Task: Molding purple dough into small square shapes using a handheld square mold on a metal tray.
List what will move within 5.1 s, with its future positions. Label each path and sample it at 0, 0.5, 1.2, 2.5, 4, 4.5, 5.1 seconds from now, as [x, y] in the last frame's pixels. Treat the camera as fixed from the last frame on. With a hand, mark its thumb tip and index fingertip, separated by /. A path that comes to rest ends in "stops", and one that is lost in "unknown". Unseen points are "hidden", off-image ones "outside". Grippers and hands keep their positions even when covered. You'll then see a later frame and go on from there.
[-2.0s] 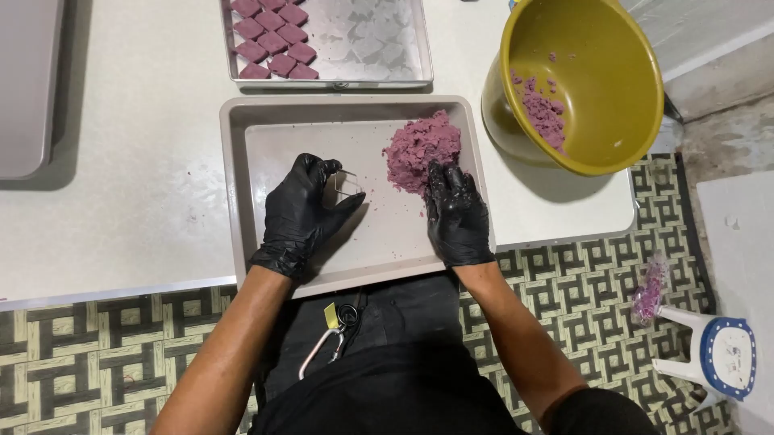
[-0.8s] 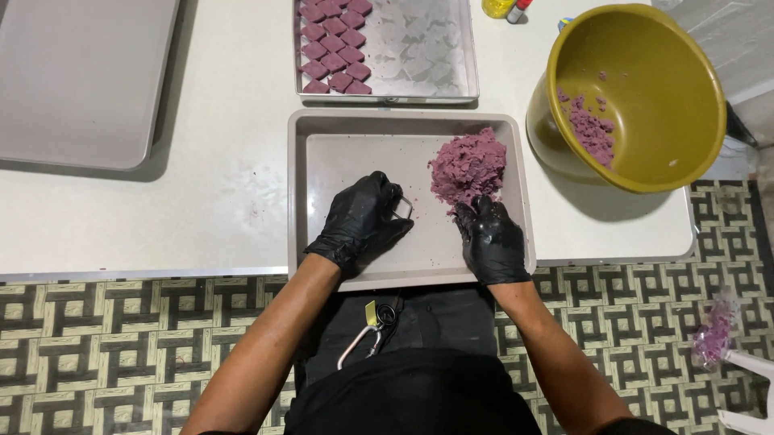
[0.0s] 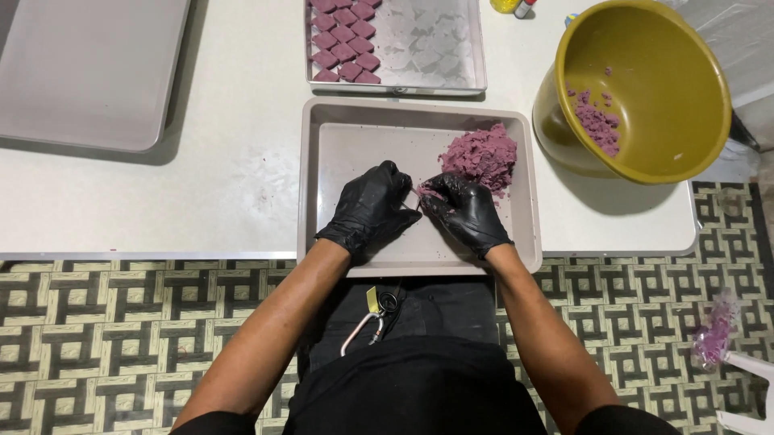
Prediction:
purple dough piece: [427, 191] [414, 197] stops
left hand: [413, 221]/[401, 196] [420, 214]/[404, 198] [417, 215]/[405, 196] [418, 215]/[407, 195] [416, 213]/[407, 192] [416, 213]/[414, 194] [418, 206]/[405, 198]
right hand: [421, 199]/[421, 188] [419, 197]/[418, 196] [425, 196]/[427, 187] [419, 196]/[420, 190] [438, 202]/[433, 190] [426, 209]/[424, 201] [448, 206]/[446, 199]

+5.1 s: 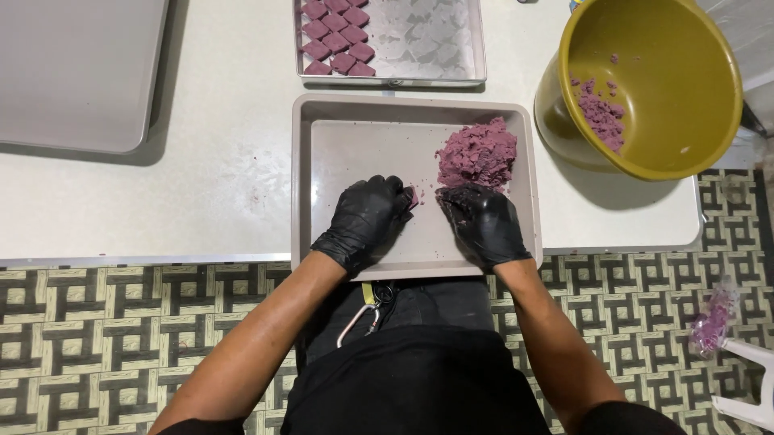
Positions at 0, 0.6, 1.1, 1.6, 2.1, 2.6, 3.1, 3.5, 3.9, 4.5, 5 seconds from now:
left hand: [414, 205]/[401, 196] [403, 212]/[404, 190] [401, 202]/[393, 203] [401, 208]/[396, 208] [399, 213]/[398, 199] [399, 219]/[397, 199] [398, 217]/[399, 197] [402, 221]/[403, 190] [400, 221]/[399, 189] [404, 224]/[407, 197] [408, 219]/[399, 196]
right hand: [445, 204]/[443, 197] [417, 206]/[414, 194] [416, 216]/[414, 198] [410, 222]/[412, 196] [421, 229]/[410, 205] [425, 209]/[423, 200] [413, 203]/[410, 194] [418, 218]/[416, 182] [449, 196]/[450, 195] [422, 191]/[421, 186] [420, 190]/[419, 192]

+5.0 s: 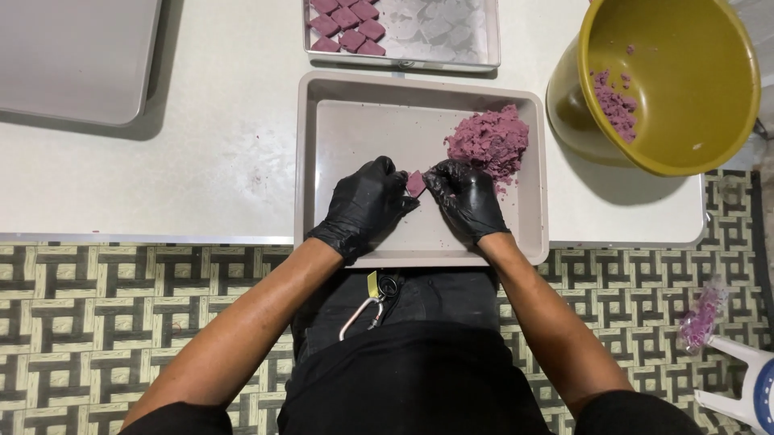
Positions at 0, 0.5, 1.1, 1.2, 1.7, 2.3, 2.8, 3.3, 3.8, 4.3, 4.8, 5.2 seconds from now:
left hand: [414, 206]/[406, 182] [409, 203]/[404, 183] [411, 199]/[403, 187] [405, 204]/[401, 191] [406, 201]/[405, 194] [411, 206]/[408, 179] [385, 191]/[397, 162] [412, 187]/[407, 178] [416, 191]/[404, 183] [416, 203]/[407, 175] [415, 206]/[408, 169] [405, 207]/[403, 172]
right hand: [428, 176]/[427, 178] [427, 171]/[425, 175] [416, 180]/[415, 177] [415, 182]/[416, 171] [421, 173]/[417, 175] [431, 172]/[426, 174] [407, 193]/[412, 184] [424, 203]/[423, 201] [424, 206]/[420, 200] [421, 201]/[420, 191] [427, 211]/[421, 193] [421, 212]/[422, 187]

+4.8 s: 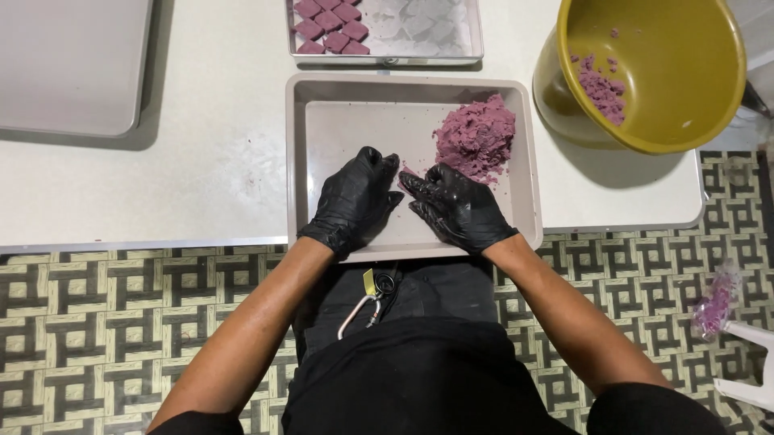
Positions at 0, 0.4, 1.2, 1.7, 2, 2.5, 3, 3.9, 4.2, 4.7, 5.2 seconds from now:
left hand: [404, 198]/[395, 161] [395, 200]/[392, 166] [400, 196]/[390, 160] [372, 183]/[378, 159] [364, 179]/[373, 155] [379, 185]/[378, 164] [397, 181]/[389, 169] [414, 187]/[400, 162] [414, 185]/[400, 163] [416, 181]/[397, 164] [405, 196]/[398, 154]
right hand: [415, 202]/[408, 184] [410, 203]/[410, 179] [407, 201]/[406, 159] [395, 182]/[402, 175] [392, 177]/[396, 157] [422, 187]/[424, 188] [424, 202]/[421, 202] [424, 203]/[418, 195] [428, 206]/[428, 180] [425, 200]/[421, 192] [416, 204]/[423, 176]

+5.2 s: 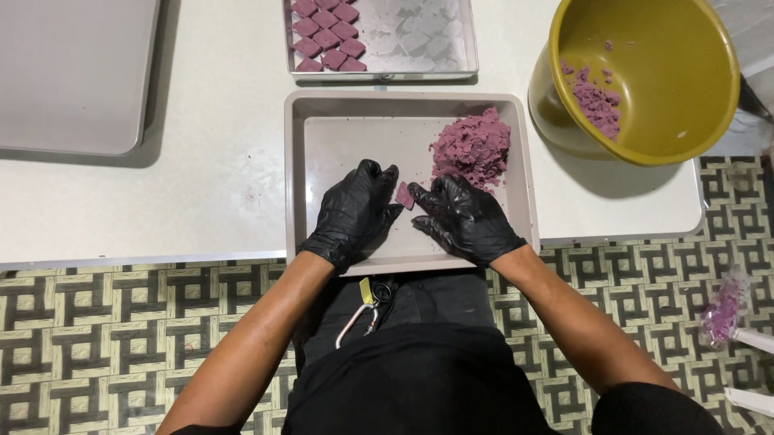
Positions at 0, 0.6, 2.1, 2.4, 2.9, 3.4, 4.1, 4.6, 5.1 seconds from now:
small metal square mold: [404, 196] [404, 195] [408, 200] [410, 199] [414, 202] [411, 203] [414, 201] [412, 199] [364, 130]
left hand: [402, 210]/[394, 168] [403, 216]/[397, 168] [413, 217]/[408, 182] [414, 218]/[406, 189] [420, 220]/[410, 195] [419, 220]/[407, 195] [421, 219]/[412, 195] [423, 217]/[412, 193] [378, 133]/[358, 116]
right hand: [412, 218]/[418, 190] [417, 208]/[412, 186] [428, 211]/[423, 201] [429, 210]/[423, 199] [428, 209]/[420, 198] [425, 212]/[421, 204] [429, 208]/[429, 204] [419, 206]/[420, 192] [425, 189]/[422, 179]

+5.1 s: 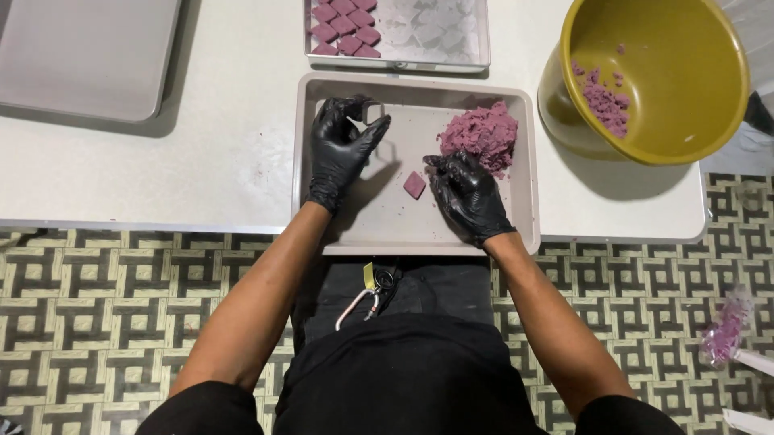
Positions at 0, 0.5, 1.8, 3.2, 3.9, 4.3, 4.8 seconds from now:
small metal square mold: [374, 114] [387, 124] [414, 182] stops
purple dough piece: [414, 185] [412, 187] [394, 41] [389, 58] stops
left hand: [387, 117]/[369, 99] [401, 132]/[382, 109] [415, 200]/[407, 171] [414, 200]/[406, 170] [415, 197]/[408, 167] [416, 201]/[408, 170] [418, 195]/[404, 166]
right hand: [429, 175]/[427, 165] [412, 194]/[409, 176] [390, 34]/[395, 27] [388, 52]/[390, 44] [389, 55]/[392, 47] [404, 53]/[398, 49] [408, 45]/[406, 41]

